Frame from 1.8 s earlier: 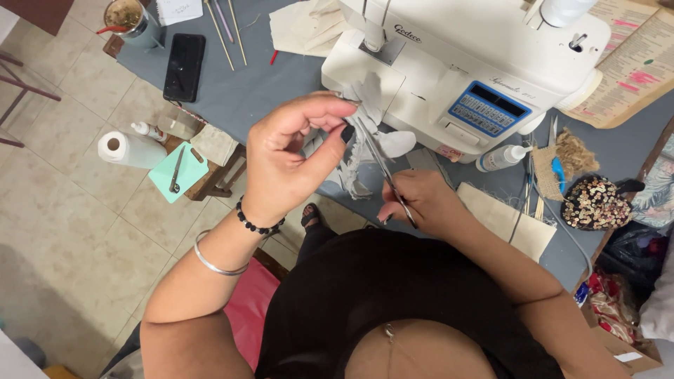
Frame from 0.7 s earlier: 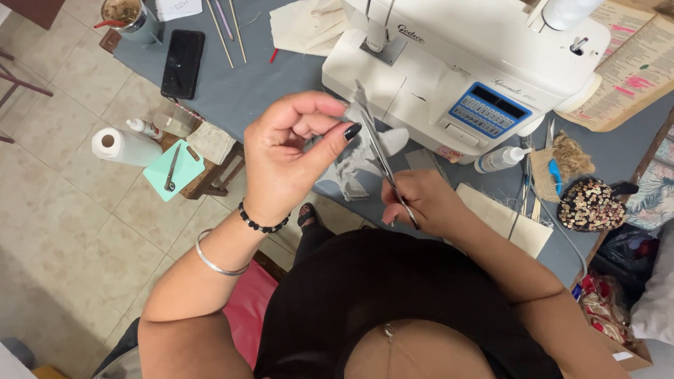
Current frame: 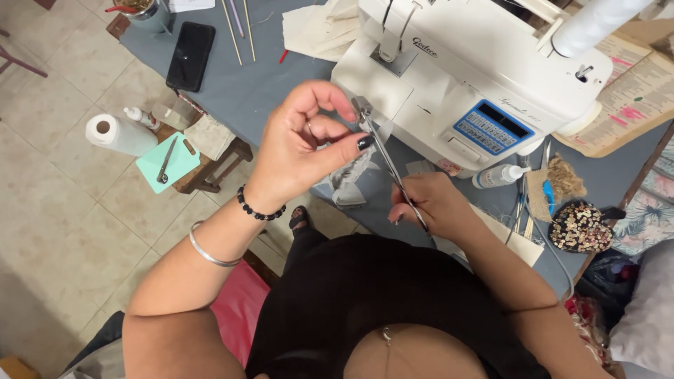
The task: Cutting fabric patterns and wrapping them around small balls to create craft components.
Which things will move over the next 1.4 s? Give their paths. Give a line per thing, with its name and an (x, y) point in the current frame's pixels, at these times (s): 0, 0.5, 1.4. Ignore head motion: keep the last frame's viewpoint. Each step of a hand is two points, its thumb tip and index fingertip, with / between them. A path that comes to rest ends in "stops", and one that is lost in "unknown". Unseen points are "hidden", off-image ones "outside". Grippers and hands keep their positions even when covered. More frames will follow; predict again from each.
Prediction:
grey scalloped fabric strip: (374, 132) (377, 139) (387, 158)
jagged grey fabric offcut: (348, 183) (345, 190) (318, 129)
left hand: (366, 140)/(349, 102) (359, 140)/(369, 118) (369, 154)/(381, 147)

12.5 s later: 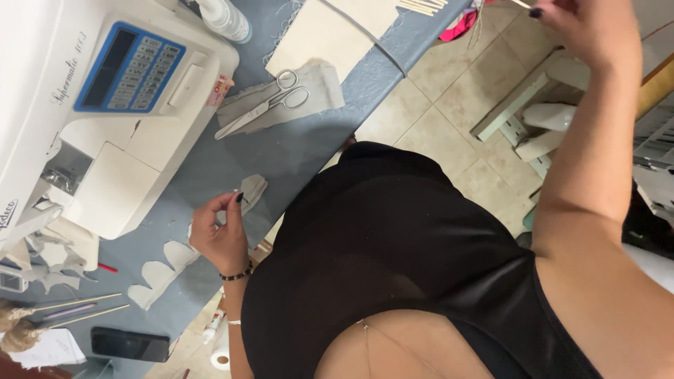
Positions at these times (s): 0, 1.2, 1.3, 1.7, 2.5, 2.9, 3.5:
wooden skewer: (521, 4) (141, 337) (149, 343) (158, 348) (169, 354) (174, 356) (171, 342)
left hand: (232, 194)/(233, 196) (161, 314)/(160, 280) (158, 330)/(160, 291) (189, 313)/(194, 298) (172, 360)/(174, 357) (185, 347)/(181, 347) (180, 344)/(175, 335)
right hand: (539, 10)/(549, 10) (340, 307)/(306, 290) (364, 367)/(321, 349) (263, 373)/outside (212, 280)/(205, 279) (172, 364)/(159, 368) (164, 346)/(165, 340)

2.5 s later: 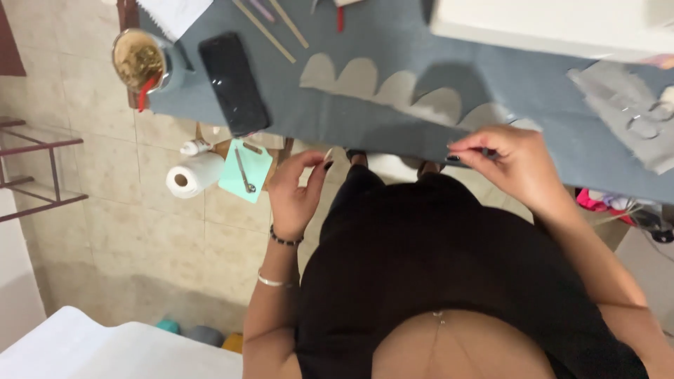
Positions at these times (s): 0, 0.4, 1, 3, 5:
wooden skewer: (327, 155) (322, 163) (338, 146) (426, 143) (486, 79)
left hand: (325, 163)/(325, 162) (340, 166)/(342, 163) (346, 161)/(356, 150) (370, 312)/(328, 305) (476, 90)/(492, 79)
right hand: (458, 158)/(455, 150) (355, 171)/(346, 160) (366, 150)/(370, 147) (470, 184)/(477, 182) unknown

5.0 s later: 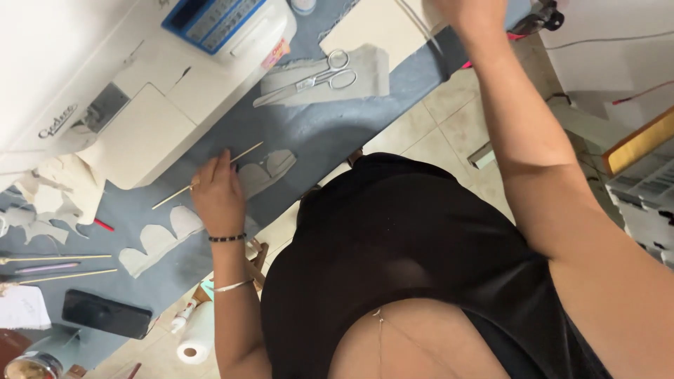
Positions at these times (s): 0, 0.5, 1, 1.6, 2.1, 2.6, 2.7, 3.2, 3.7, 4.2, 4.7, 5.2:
cream fabric strip: hidden hidden (386, 74) (369, 106) (379, 98) (354, 101) (349, 104) (350, 105) (384, 81) (388, 73) (396, 69) (396, 75)
left hand: (230, 167)/(228, 153) (309, 123)/(305, 96) (346, 98)/(355, 64) (360, 121)/(346, 87) (273, 140)/(264, 119) (293, 145)/(276, 124) (293, 145)/(276, 123) (301, 148)/(300, 124) (368, 110)/(369, 88) (371, 104)/(379, 107) (368, 118)/(365, 93) (380, 118)/(375, 102)

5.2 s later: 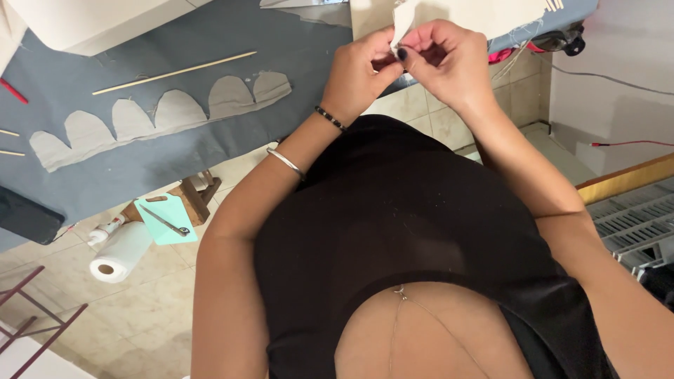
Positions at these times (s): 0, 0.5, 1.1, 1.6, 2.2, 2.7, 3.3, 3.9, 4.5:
metal scissors: (311, 2) (311, 2) (311, 2) outside (401, 77) (460, 50) (463, 117) (456, 88) (449, 83)
cream fabric strip: (448, 13) (451, 12) (437, 25) (452, 12) (452, 12) (452, 12) (421, 38) (414, 39) (421, 40)
left hand: (405, 64)/(408, 41) (388, 58)/(400, 19) (339, 31)/(360, 6) (304, 13)/(326, 1) (352, 60)/(366, 70) (415, 22)/(413, 34) (397, 40)/(415, 25) (395, 59)/(416, 19) (395, 62)/(411, 13)
right hand: (400, 50)/(404, 48) (398, 66)/(404, 52) (519, 29)/(532, 11) (403, 53)/(401, 35) (415, 72)/(403, 57) (435, 107)/(433, 95) (449, 172)/(446, 161) (419, 133)/(424, 125) (422, 126)/(419, 126)

